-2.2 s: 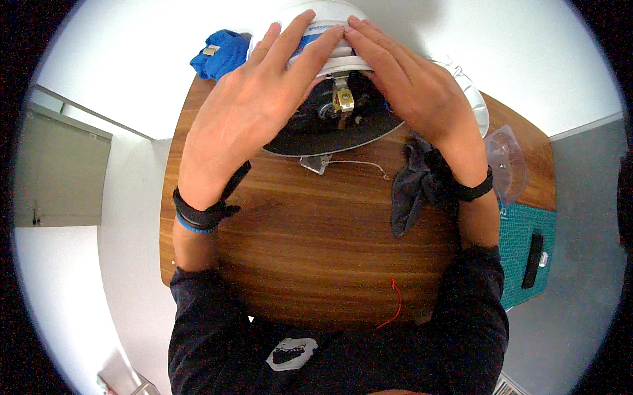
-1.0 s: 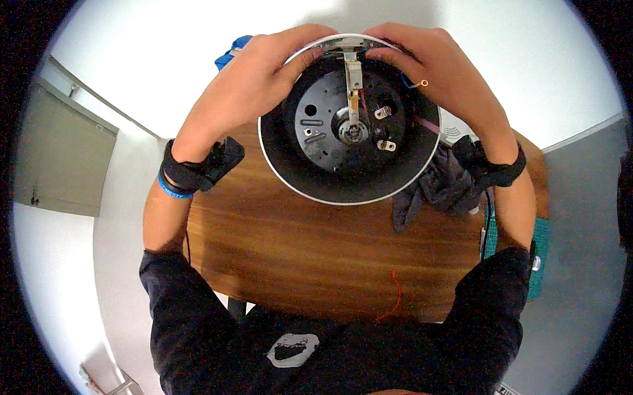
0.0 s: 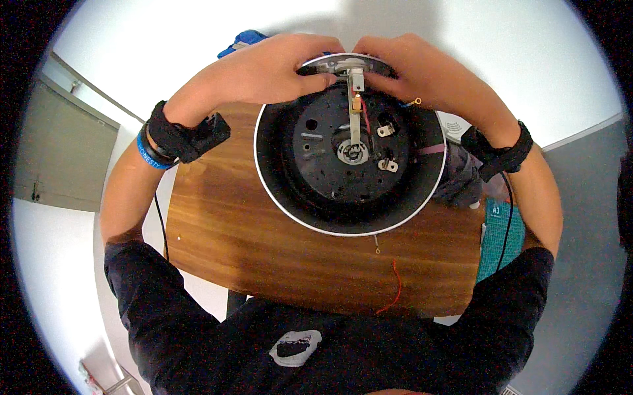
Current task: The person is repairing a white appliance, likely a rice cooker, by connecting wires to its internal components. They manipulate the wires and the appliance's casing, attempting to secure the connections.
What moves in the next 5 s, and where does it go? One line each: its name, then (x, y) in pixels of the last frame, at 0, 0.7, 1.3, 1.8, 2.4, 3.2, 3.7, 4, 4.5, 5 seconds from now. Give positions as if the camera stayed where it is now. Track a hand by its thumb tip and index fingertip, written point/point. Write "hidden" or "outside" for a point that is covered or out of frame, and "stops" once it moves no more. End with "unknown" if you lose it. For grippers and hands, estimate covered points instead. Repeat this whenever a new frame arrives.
white rice cooker body: (350, 144) (348, 148) (348, 166) (349, 197) (351, 190) (348, 194) (351, 194) (353, 190) stops
white and blue control panel: (350, 58) (351, 62) (366, 76) (377, 111) (372, 103) (363, 102) (366, 99) (368, 96) (368, 96) (374, 99)
left hand: (332, 80)/(346, 57) (332, 80)/(346, 55) (339, 92)/(356, 72) (342, 129)/(376, 98) (336, 119)/(365, 93) (330, 121)/(359, 95) (331, 117)/(357, 96) (338, 114)/(363, 92) (337, 116)/(355, 94) (342, 113)/(368, 91)
right hand: (367, 75)/(357, 58) (358, 80)/(367, 69) (378, 98)/(387, 91) (389, 135)/(398, 126) (393, 129)/(385, 110) (391, 115)/(378, 113) (392, 115)/(381, 109) (395, 108)/(381, 107) (398, 108)/(381, 108) (399, 114)/(380, 109)

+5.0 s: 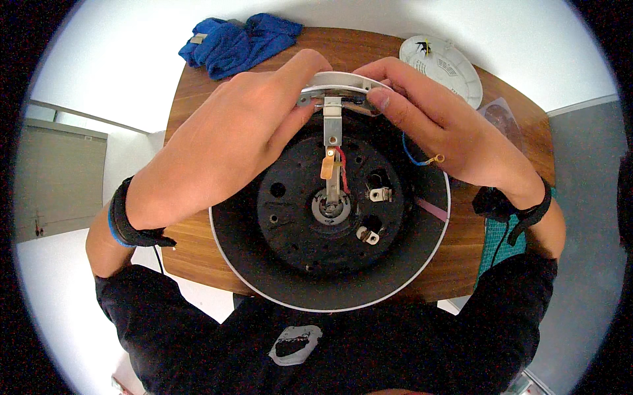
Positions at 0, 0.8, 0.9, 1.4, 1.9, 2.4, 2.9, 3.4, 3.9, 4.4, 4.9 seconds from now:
white rice cooker body: (329, 197) (321, 209) (319, 209) (320, 213) (318, 214) (320, 210) (322, 211) (324, 212) (322, 224) (321, 232) (324, 225)
white and blue control panel: (338, 81) (331, 85) (332, 85) (334, 91) (331, 92) (336, 87) (337, 87) (341, 85) (335, 97) (329, 105) (335, 100)
left hand: (299, 106)/(330, 72) (285, 115)/(315, 81) (285, 112)/(316, 78) (289, 121)/(315, 84) (289, 120)/(315, 87) (293, 115)/(314, 85) (296, 114)/(316, 81) (295, 114)/(313, 83) (284, 126)/(311, 88) (274, 139)/(310, 94) (276, 136)/(312, 83)
right hand: (373, 97)/(351, 90) (368, 102)/(341, 94) (368, 105)/(337, 90) (368, 109)/(342, 94) (364, 113)/(354, 101) (362, 111)/(358, 101) (359, 108)/(360, 110) (368, 106)/(366, 102) (358, 111)/(365, 114) (350, 122)/(373, 138) (360, 116)/(373, 121)

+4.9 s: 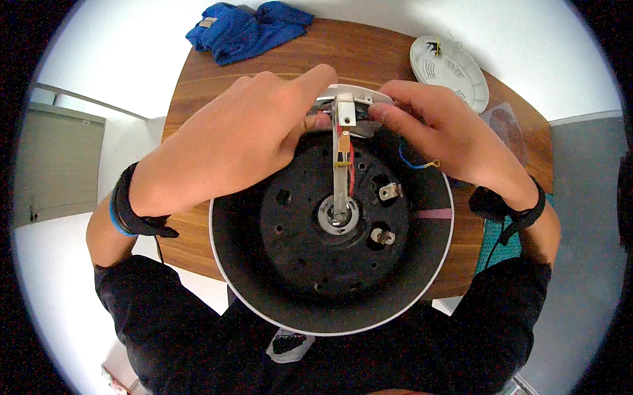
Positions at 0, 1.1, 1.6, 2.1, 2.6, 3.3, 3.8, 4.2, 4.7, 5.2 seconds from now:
white rice cooker body: (331, 215) (334, 91) (335, 73) (339, 74) (341, 72) (342, 71) (339, 69) (331, 68) stops
white and blue control panel: (349, 94) outside (354, 34) (356, 68) (350, 73) (344, 73) (338, 75) (328, 76) (333, 73) (340, 72)
left hand: (288, 125)/(328, 76) (303, 15)/outside (299, 53)/(345, 16) (311, 92)/(346, 57) (307, 121)/(350, 59) (315, 80)/(317, 26) (313, 85)/(335, 30) (317, 108)/(338, 52) (331, 111)/(345, 49) (304, 80)/(332, 39)
right hand: (373, 112)/(384, 117) (389, 14)/outside (385, 69)/(386, 26) (387, 110)/(390, 61) (385, 126)/(386, 71) (378, 115)/(388, 50) (377, 122)/(379, 35) (369, 132)/(360, 9) (365, 133)/(357, 0) (378, 120)/(355, 47)

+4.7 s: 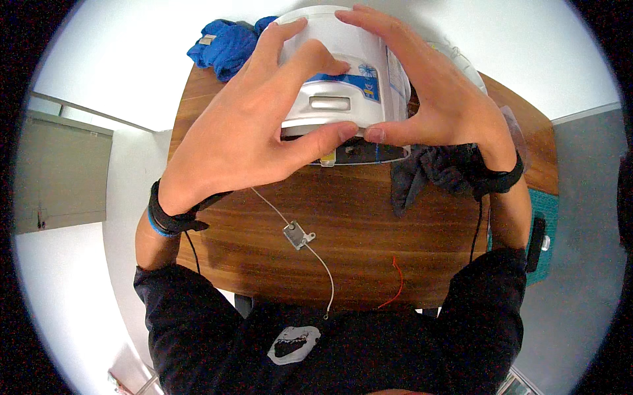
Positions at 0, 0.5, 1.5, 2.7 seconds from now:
white and blue control panel: (330, 91) (337, 89) (356, 73) (361, 65)
left hand: (330, 127)/(340, 66) (303, 99)/(328, 56) (298, 110)/(331, 72) (318, 105)/(335, 71)
right hand: (363, 147)/(351, 16) (376, 133)/(350, 65) (397, 109)/(389, 90) (388, 101)/(393, 81)

